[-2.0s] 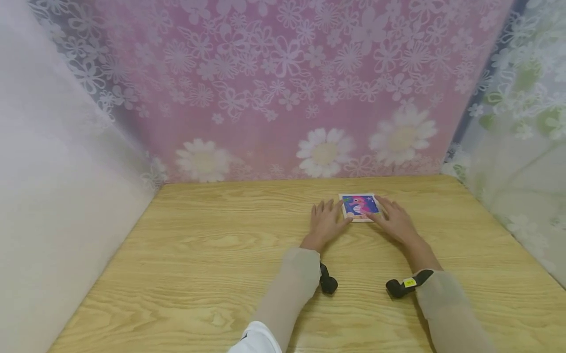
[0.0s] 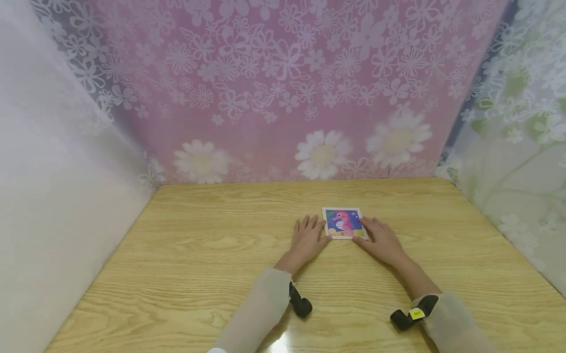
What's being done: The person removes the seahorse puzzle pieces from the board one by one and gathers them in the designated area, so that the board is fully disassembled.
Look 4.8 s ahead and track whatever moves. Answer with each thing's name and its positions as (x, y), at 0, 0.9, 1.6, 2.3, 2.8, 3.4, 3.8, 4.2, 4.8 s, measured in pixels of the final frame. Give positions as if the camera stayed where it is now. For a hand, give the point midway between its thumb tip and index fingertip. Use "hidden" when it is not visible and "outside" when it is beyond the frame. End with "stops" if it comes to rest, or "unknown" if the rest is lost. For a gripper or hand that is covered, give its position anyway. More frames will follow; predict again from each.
white-framed seahorse puzzle board: (344, 223) (335, 231) (330, 237) (324, 241) (321, 243) (317, 246) (314, 247) (310, 249) (305, 252)
blue and green puzzle piece: (331, 214) (321, 222) (316, 227) (311, 231) (307, 233) (304, 235) (301, 237) (297, 238) (292, 241)
pink seahorse head puzzle piece: (342, 215) (333, 222) (327, 228) (322, 232) (319, 234) (314, 236) (312, 238) (309, 239) (303, 242)
left hand: (334, 227) (324, 236) (318, 242) (313, 246) (309, 249) (305, 252) unknown
right hand: (363, 228) (354, 237) (348, 242) unknown

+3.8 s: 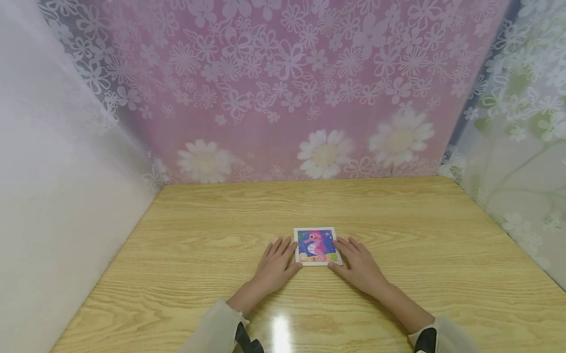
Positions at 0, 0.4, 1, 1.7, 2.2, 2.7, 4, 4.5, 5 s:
white-framed seahorse puzzle board: (317, 246) (313, 248) (308, 250) (303, 253) (299, 254) stops
blue and green puzzle piece: (303, 235) (300, 237) (295, 240) (289, 242) (286, 243) stops
pink seahorse head puzzle piece: (315, 236) (311, 238) (306, 241) (301, 243) (297, 244) (296, 243) (296, 243) hidden hidden

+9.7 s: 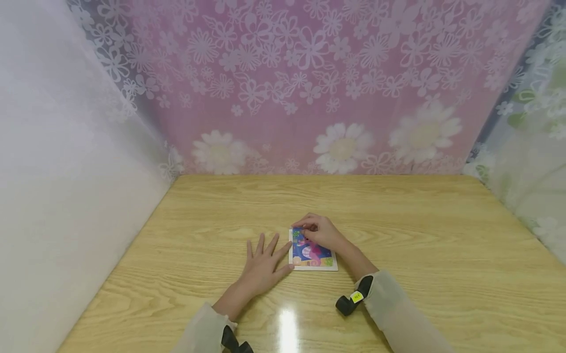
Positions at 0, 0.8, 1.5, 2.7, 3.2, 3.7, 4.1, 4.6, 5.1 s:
blue and green puzzle piece: (299, 233) (316, 226) (347, 228) (354, 234) stops
right hand: (303, 228) (321, 222) (353, 222) (358, 228) stops

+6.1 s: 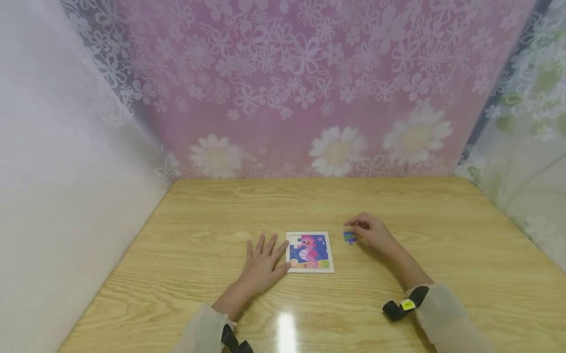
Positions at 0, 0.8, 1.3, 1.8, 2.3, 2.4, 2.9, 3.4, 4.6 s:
right hand: (353, 225) (314, 232) (308, 238) (308, 239) (309, 239) (308, 239) (308, 237) (311, 233) (314, 226)

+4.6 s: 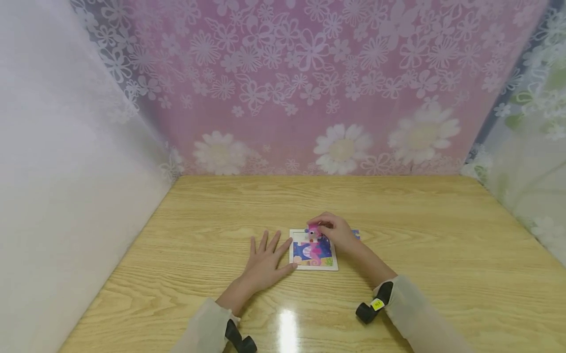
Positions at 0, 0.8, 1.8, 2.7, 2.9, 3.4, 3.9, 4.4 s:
pink seahorse head puzzle piece: (314, 232) (338, 226) (370, 225) (383, 230) stops
right hand: (318, 224) (344, 219) (375, 219) (388, 224) (389, 225) (390, 229) stops

